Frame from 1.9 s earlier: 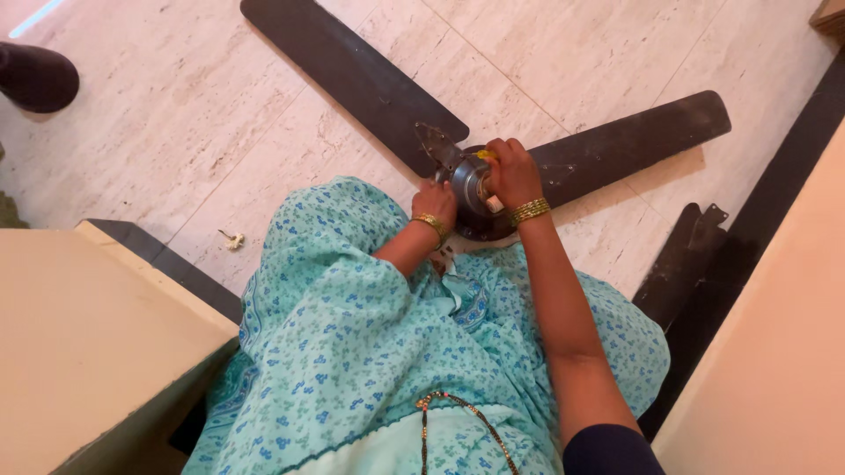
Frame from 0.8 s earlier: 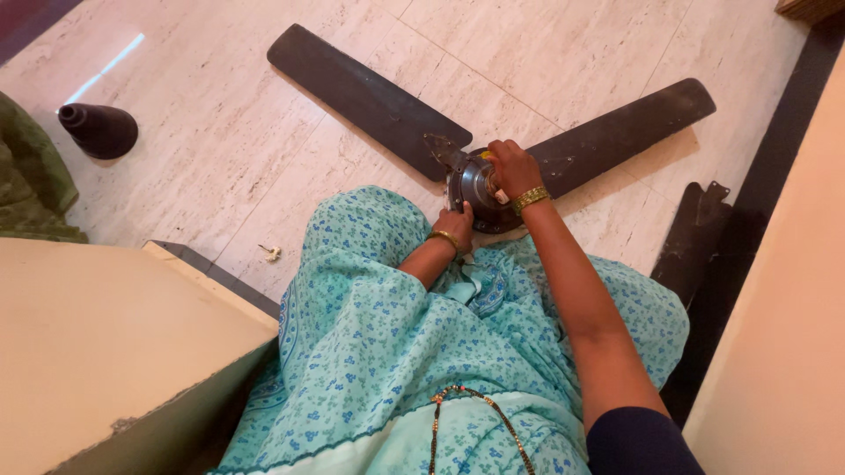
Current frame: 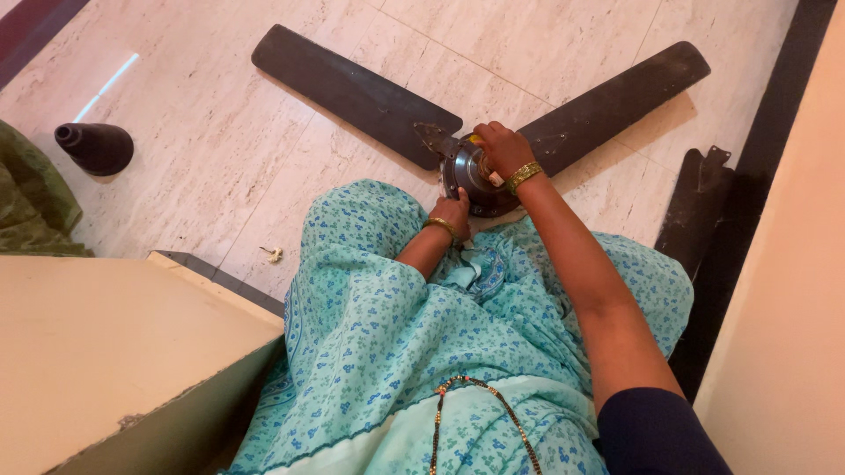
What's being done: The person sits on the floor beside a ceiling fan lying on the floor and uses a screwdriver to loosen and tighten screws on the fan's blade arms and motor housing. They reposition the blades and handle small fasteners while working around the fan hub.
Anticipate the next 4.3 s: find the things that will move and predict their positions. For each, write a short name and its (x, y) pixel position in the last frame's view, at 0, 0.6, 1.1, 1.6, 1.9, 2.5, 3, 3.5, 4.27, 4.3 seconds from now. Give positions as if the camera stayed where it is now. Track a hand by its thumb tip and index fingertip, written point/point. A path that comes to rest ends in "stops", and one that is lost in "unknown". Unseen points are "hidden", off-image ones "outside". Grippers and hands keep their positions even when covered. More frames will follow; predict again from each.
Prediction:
dark brown ceiling fan: (481, 172) (484, 166) (490, 165) (493, 164) (493, 162) (497, 158) (495, 162) (498, 166) (506, 159) (507, 160)
yellow-handled screwdriver: (474, 140) (478, 136) (484, 134) (490, 131) (485, 126) (484, 125) (481, 131) hidden hidden hidden
left hand: (471, 230)/(460, 185) (475, 226)/(464, 179) (482, 226)/(469, 177) (487, 224)/(476, 178) (489, 222)/(477, 177) (492, 219)/(479, 175) (490, 223)/(478, 179) (493, 224)/(483, 180) (503, 219)/(490, 176) (503, 219)/(491, 176)
right hand: (472, 139)/(475, 132) (477, 139)/(478, 131) (458, 128)/(469, 121) (490, 121)/(496, 123) (493, 122)/(487, 118) (493, 122)/(486, 118) (492, 132)/(482, 125) (482, 129)/(475, 127) (482, 129)/(484, 122) (483, 129)/(484, 121)

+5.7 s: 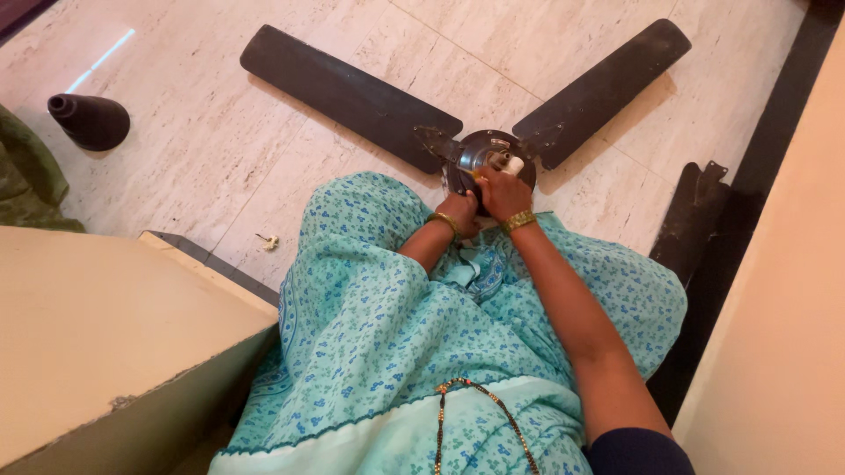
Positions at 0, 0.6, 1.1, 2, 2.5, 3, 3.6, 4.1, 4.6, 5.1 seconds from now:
dark brown ceiling fan: (492, 166) (493, 172) (496, 176) stops
yellow-handled screwdriver: (474, 174) (509, 200) (496, 209) stops
left hand: (479, 227)/(469, 196) (423, 152)/(421, 167) (430, 152)/(426, 167) (441, 164)/(432, 173) (440, 162)/(430, 172) (431, 168)/(425, 174) (451, 142)/(461, 146) (456, 149)/(463, 145) (475, 162)/(472, 153) (468, 167)/(474, 161)
right hand: (476, 178)/(476, 172) (509, 210)/(517, 203) (491, 220)/(506, 209) stops

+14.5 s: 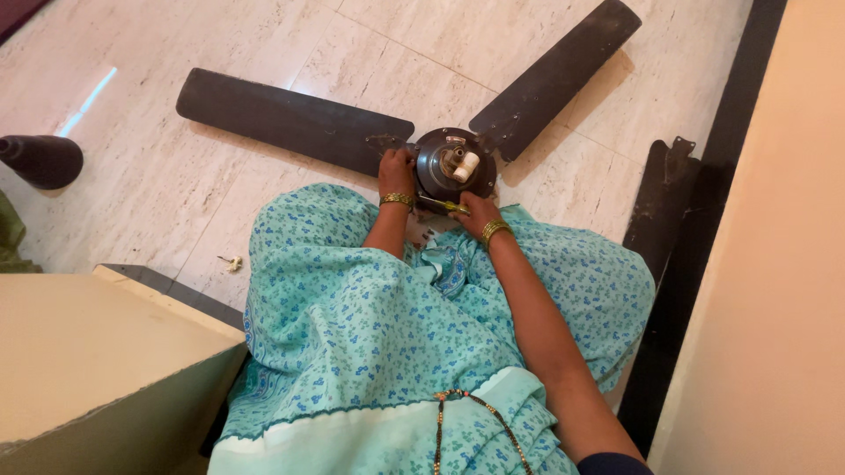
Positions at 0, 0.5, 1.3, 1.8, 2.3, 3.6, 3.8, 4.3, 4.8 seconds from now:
yellow-handled screwdriver: (449, 206) (448, 206) (446, 208) (447, 207) (460, 192) (420, 156) (420, 157) hidden hidden
left hand: (415, 152)/(414, 146) (414, 158)/(414, 141) (421, 151)/(412, 148) (414, 150)/(420, 146) (407, 173)/(399, 132) (339, 113)/(335, 137) (341, 114)/(338, 138) (339, 108)/(349, 128) (346, 114)/(351, 133)
right hand: (447, 212)/(460, 203) (446, 213)/(460, 205) (443, 214)/(456, 204) (443, 213)/(456, 205) (462, 201)/(474, 188) (421, 153)/(426, 151) (418, 152)/(429, 151) (410, 151)/(410, 142) (402, 148)/(418, 147)

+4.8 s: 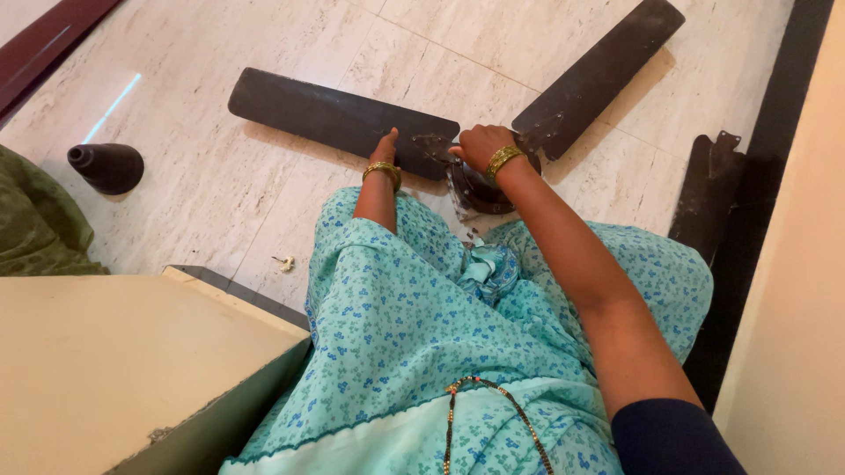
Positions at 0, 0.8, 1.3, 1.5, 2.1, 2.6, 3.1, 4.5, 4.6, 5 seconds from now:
left hand: (397, 116)/(398, 135) (399, 119)/(398, 139) (401, 120)/(398, 140) (399, 120)/(396, 137) (402, 120)/(399, 140) (400, 123)/(395, 143) (399, 123)/(391, 143) (398, 128)/(389, 149) (398, 128)/(390, 148) (420, 145)/(399, 157)
right hand: (452, 149)/(468, 147) (469, 140)/(472, 133) (467, 142)/(474, 138) (460, 143)/(472, 142) (456, 146)/(461, 141) (452, 142)/(461, 138) (450, 143)/(467, 148) (472, 145)/(467, 139) stops

